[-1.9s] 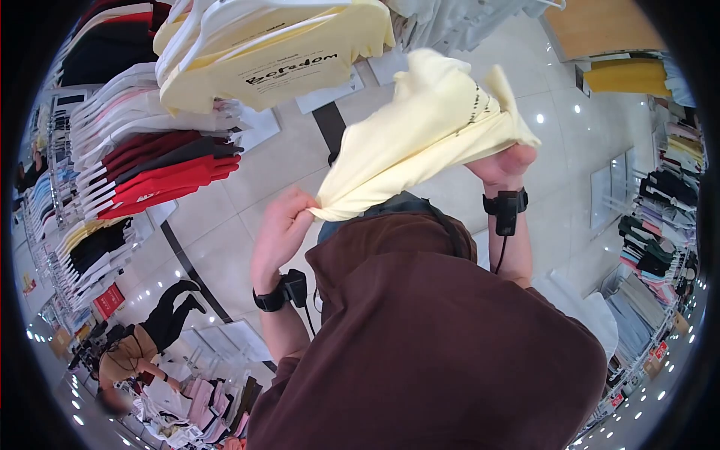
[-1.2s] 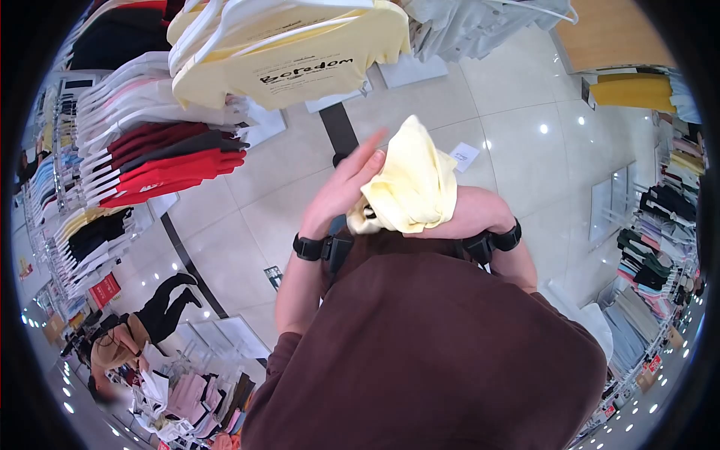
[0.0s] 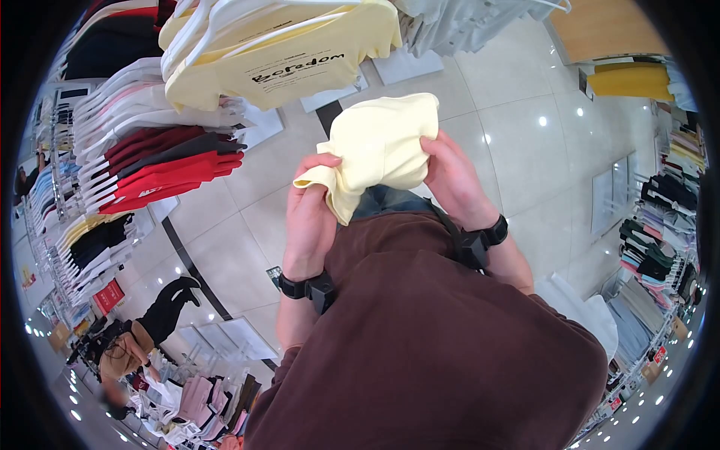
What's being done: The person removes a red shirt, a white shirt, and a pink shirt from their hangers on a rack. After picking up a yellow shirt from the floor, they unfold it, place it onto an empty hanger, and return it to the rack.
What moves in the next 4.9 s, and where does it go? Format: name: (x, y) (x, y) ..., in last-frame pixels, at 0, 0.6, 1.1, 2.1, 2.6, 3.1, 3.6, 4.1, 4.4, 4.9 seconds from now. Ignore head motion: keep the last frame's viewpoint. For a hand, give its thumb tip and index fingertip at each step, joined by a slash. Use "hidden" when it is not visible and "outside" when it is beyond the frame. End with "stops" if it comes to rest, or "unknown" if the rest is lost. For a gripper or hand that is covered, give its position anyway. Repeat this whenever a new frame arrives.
pale yellow printed T-shirt: (377, 146) (411, 201) (422, 207) (257, 122) (192, 118) (200, 112) (215, 94) (211, 100) (197, 99) (194, 69)
white plastic hanger: hidden hidden hidden hidden outside outside outside outside (465, 14) outside
left hand: (329, 178)/(334, 154) (344, 186)/(347, 157) (366, 228)/(375, 219) (198, 135)/(203, 125) (211, 115)/(217, 113) (198, 112)/(201, 108) (199, 103)/(205, 99) (202, 99)/(209, 93) (175, 94)/(196, 78) (158, 84)/(204, 49)
right hand: (425, 131)/(403, 122) (405, 190)/(390, 187) (394, 199)/(381, 197) (290, 104)/(295, 114) outside outside outside (525, 22)/(538, 23) (527, 32)/(498, 28) outside

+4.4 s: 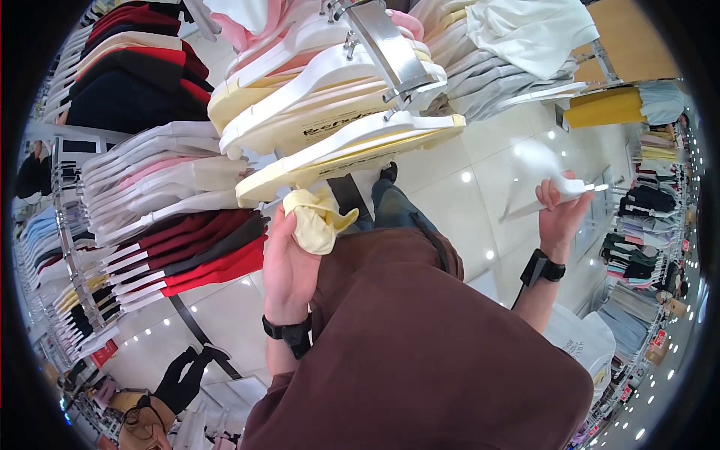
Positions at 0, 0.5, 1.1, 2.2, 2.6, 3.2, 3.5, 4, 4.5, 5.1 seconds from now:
pale yellow printed T-shirt: (317, 220) (363, 210) (329, 243) (352, 202) (356, 202) (352, 219) (354, 216) (368, 189) (361, 177) (353, 141)
white plastic hanger: (546, 171) (549, 157) (408, 206) (388, 207) (373, 215) (342, 185) (364, 187) (402, 164) (380, 151) (370, 108)
left hand: (290, 212)/(301, 188) (330, 230)/(350, 176) (239, 286)/(268, 196) (325, 226)/(311, 212) (306, 238)/(295, 230) (264, 243)/(254, 240) (273, 246)/(261, 238) (287, 218)/(277, 207) (283, 216)/(274, 203) (272, 177)/(266, 160)
right hand: (577, 183)/(559, 177) (564, 156)/(537, 163) (452, 181)/(428, 198) (395, 201)/(408, 195) (431, 224)/(423, 184) (447, 200)/(444, 186) (445, 190)/(454, 181) (464, 159)/(474, 158) (443, 151)/(441, 139) (433, 107)/(421, 78)

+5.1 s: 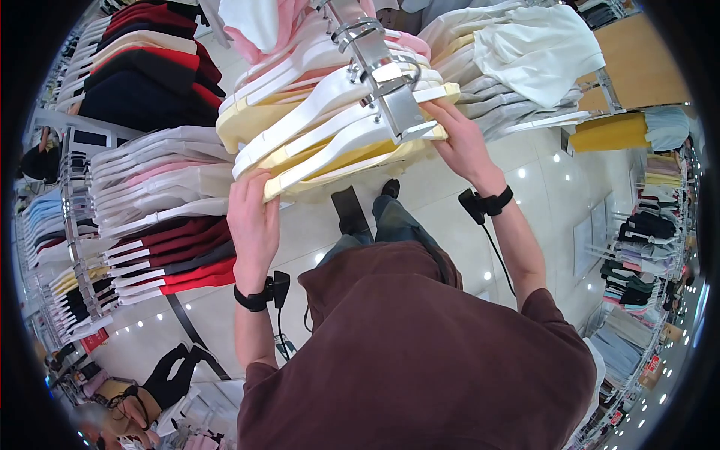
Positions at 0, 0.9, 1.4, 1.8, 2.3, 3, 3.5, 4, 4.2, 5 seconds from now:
pale yellow printed T-shirt: (354, 161) (350, 176) stops
white plastic hanger: (371, 133) (368, 147) stops
pale yellow T-shirt on a white hanger: (281, 107) (281, 107) (281, 107) (281, 107) (318, 65) (381, 57) (394, 96) (395, 120) (398, 122) (388, 121)
bunch of white shirts on hangers: (338, 99) (338, 99) (338, 99) (338, 99) (335, 105) (320, 106) (282, 95) (279, 95) (285, 93) (342, 86)
left hand: (274, 192)/(270, 175) (267, 189)/(260, 173) (275, 139)/(267, 124) (266, 121)/(258, 105) (322, 123)/(312, 94) (287, 120)/(291, 89) (244, 106)/(251, 80) (242, 102)/(244, 81) (250, 101)/(250, 76) (301, 99)/(294, 77)
right hand: (433, 133)/(424, 104) (428, 132)/(431, 107) (406, 95)/(393, 73) (395, 68)/(385, 54) (368, 61)/(353, 40) (405, 66)/(396, 55) (418, 101)/(405, 88) (425, 120)/(415, 113) (431, 124)/(421, 117) (428, 115)/(411, 108)

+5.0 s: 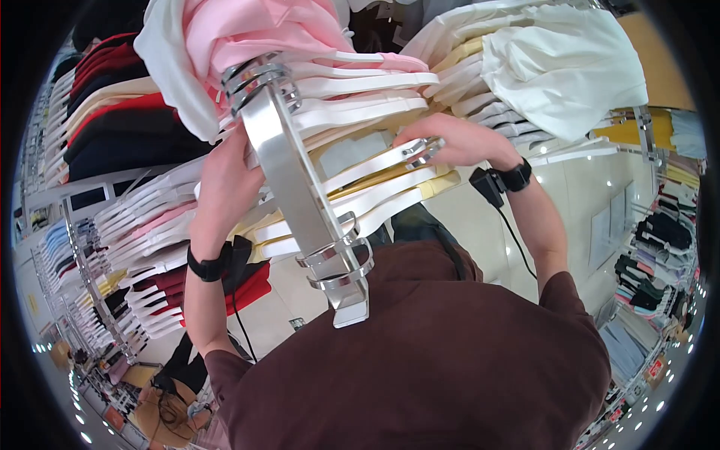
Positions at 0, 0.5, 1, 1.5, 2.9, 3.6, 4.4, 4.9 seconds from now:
pale yellow T-shirt on a white hanger: (371, 171) (311, 191) (318, 185) (308, 181) stops
bunch of white shirts on hangers: (321, 124) (308, 129) (308, 129) (295, 124) (269, 155) stops
loose white shirt: (174, 65) (174, 65) (174, 65) (174, 65) (174, 65) (161, 45) hidden hidden
left hand: (270, 163)/(259, 133) (238, 181)/(228, 155) (237, 229)/(235, 210) (219, 199)/(204, 188) (195, 186)/(155, 148) (173, 64)/(152, 5) unknown
right hand: (417, 162)/(400, 150) (344, 190)/(324, 166) (355, 180)/(345, 163) (391, 129)/(395, 103) (392, 134)/(382, 112) (433, 202)/(428, 159) unknown

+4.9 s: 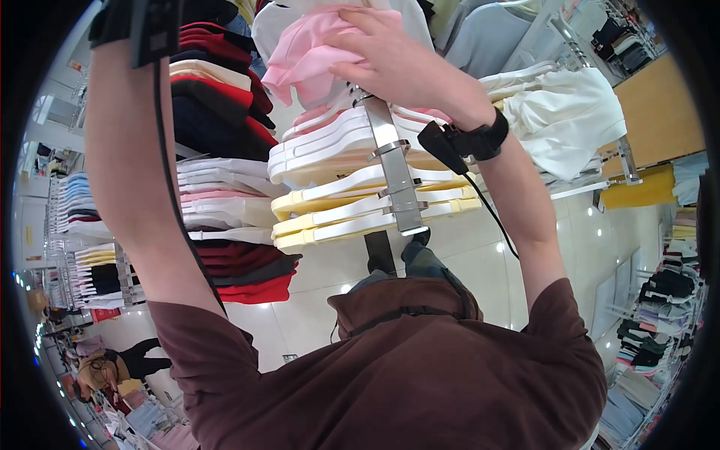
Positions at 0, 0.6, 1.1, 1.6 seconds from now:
loose white shirt: hidden hidden (100, 289) (236, 357)

